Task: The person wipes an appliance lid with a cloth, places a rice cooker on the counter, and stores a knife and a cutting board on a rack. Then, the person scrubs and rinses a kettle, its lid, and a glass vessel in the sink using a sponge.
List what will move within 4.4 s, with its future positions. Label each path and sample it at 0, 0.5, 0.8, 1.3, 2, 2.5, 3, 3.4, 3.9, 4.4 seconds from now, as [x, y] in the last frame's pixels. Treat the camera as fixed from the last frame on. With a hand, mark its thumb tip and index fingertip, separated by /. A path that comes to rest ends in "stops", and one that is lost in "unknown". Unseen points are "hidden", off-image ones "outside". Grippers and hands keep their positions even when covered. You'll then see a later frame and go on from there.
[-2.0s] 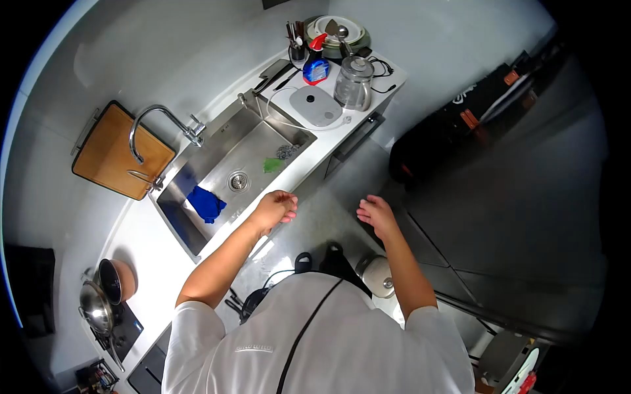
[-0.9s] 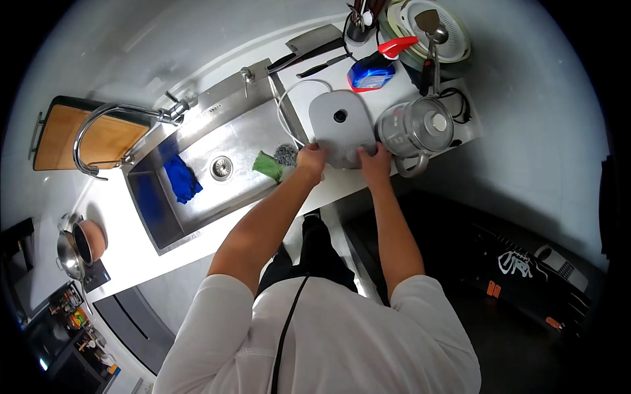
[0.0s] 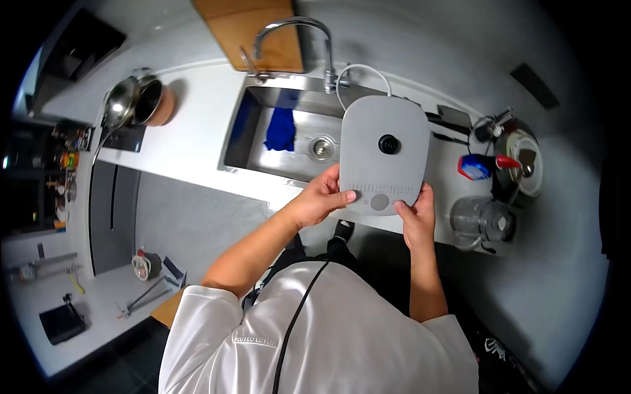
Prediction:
light gray kettle base with cord: [385, 155] [161, 182] [154, 154] [160, 106] [174, 102] [173, 114] [175, 129] [170, 124] [162, 118] [186, 97]
small blue cleaning cloth: [280, 130] [280, 130] [280, 130] [277, 128] [212, 113] [229, 99] [189, 112] [194, 106] [227, 91] [195, 112]
left hand: [355, 196]/[359, 165] [187, 201]/[197, 178] [167, 177]/[178, 162] [144, 156]/[159, 146] [184, 121]/[196, 112] [183, 129]/[197, 120] [186, 132]/[203, 126] [176, 123]/[195, 120] [167, 124]/[189, 120] [178, 112]/[202, 114]
right hand: [395, 202]/[410, 180] [270, 188]/[271, 173] [280, 158]/[296, 149] [275, 136]/[288, 130] [198, 138]/[203, 121] [225, 103]/[233, 89] [190, 121]/[184, 115] [198, 112]/[189, 111] [223, 91]/[216, 85] [191, 123]/[191, 115]

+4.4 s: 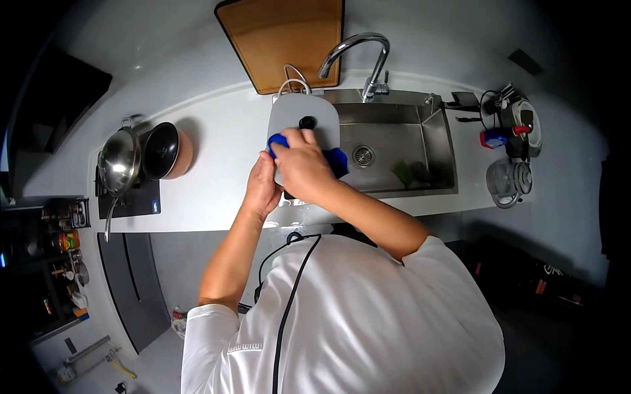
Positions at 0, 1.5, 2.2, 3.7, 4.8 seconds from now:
light gray kettle base with cord: [306, 126] [287, 137] [292, 143] [296, 151] [163, 290]
small blue cleaning cloth: [280, 145] [299, 189] [320, 173] [321, 171] [298, 206]
left hand: [259, 149]/[283, 146] [241, 149]/[268, 145] [251, 151]/[270, 148] [258, 163]/[271, 159] [133, 312]/[146, 295]
right hand: [286, 159]/[281, 149] [311, 199]/[296, 194] [327, 173]/[315, 164] [334, 181]/[318, 170] [239, 176]/[245, 175]

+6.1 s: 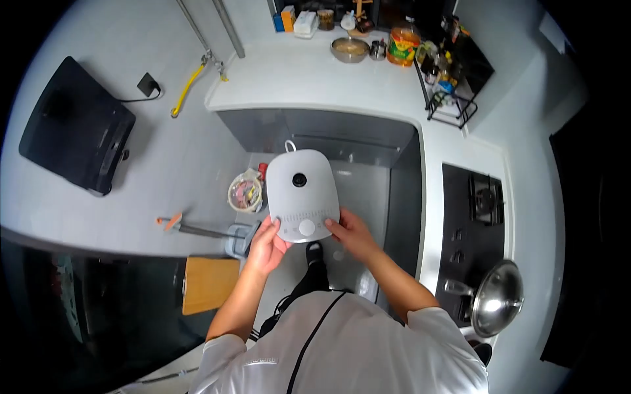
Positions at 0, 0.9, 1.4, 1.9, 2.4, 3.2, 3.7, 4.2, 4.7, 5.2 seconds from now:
light gray kettle base with cord: [303, 195] [304, 53] [294, 42] [292, 45] [277, 44] [288, 53] [298, 47] [299, 48] [296, 41] [296, 42]
left hand: [275, 220]/[285, 209] [288, 71]/[291, 70] [284, 54]/[286, 55] [281, 54]/[283, 58] [265, 52]/[271, 54] [276, 63]/[279, 66] [284, 62]/[284, 62] [269, 56]/[268, 58] [292, 46]/[294, 46] [311, 53]/[313, 53]
right hand: [327, 221]/[323, 216] [318, 68]/[319, 74] [305, 54]/[311, 55] [323, 53]/[325, 53] [307, 36]/[308, 36] [313, 54]/[316, 60] [300, 62]/[319, 56] [300, 67]/[317, 59] [303, 58]/[312, 48] [313, 65]/[319, 61]

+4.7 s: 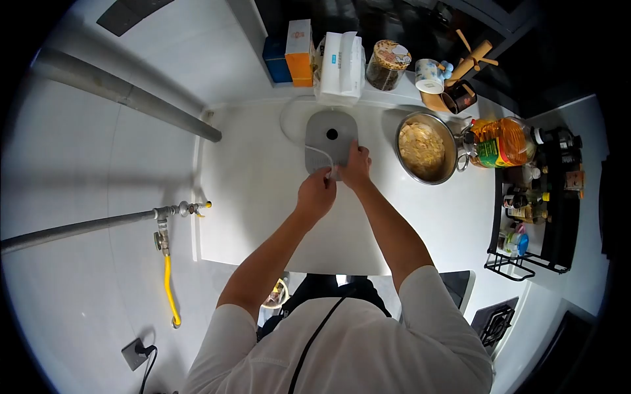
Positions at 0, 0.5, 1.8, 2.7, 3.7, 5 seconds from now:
light gray kettle base with cord: [330, 143] outside stops
left hand: [330, 181]/[330, 171] [371, 200]/[369, 185] [439, 287]/[442, 283] [364, 393]/[367, 392] outside [260, 393]/[266, 389]
right hand: [340, 167]/[357, 139] [366, 207]/[375, 191] [372, 330]/[369, 332] [295, 299]/[294, 299] outside [262, 375]/[270, 369]

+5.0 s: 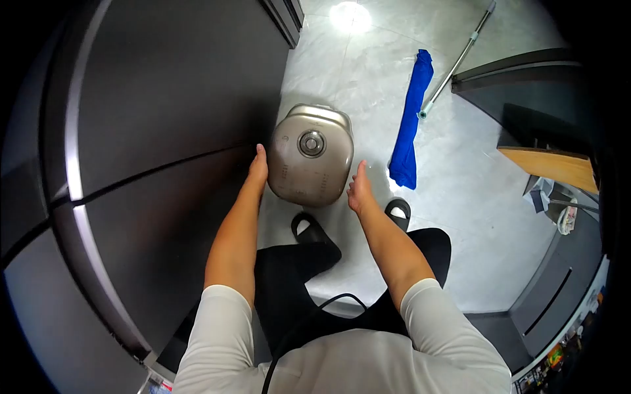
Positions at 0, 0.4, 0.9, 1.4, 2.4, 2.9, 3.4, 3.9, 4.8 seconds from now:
champagne metallic rice cooker: [311, 158] [310, 158] [330, 179] hidden hidden hidden hidden hidden hidden
left hand: [258, 144]/[263, 153] [267, 130]/[283, 143] [278, 136]/[291, 153] unknown
right hand: [364, 159]/[360, 171] [359, 151]/[342, 156] [398, 171]/[367, 172] unknown

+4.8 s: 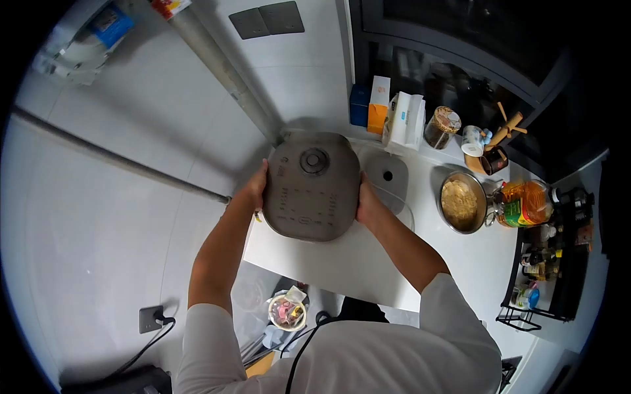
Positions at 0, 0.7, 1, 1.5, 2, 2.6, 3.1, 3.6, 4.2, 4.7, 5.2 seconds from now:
champagne metallic rice cooker: [312, 186] [309, 165] [309, 163] [306, 167] [306, 167] hidden hidden hidden hidden hidden hidden
left hand: [268, 159]/[285, 173] [270, 138]/[284, 149] [269, 135]/[281, 148] [292, 243]/[289, 229] outside outside outside unknown
right hand: [362, 170]/[343, 178] [358, 154]/[343, 161] [357, 154]/[343, 161] [355, 206]/[351, 205] [276, 388]/[274, 383] outside outside unknown

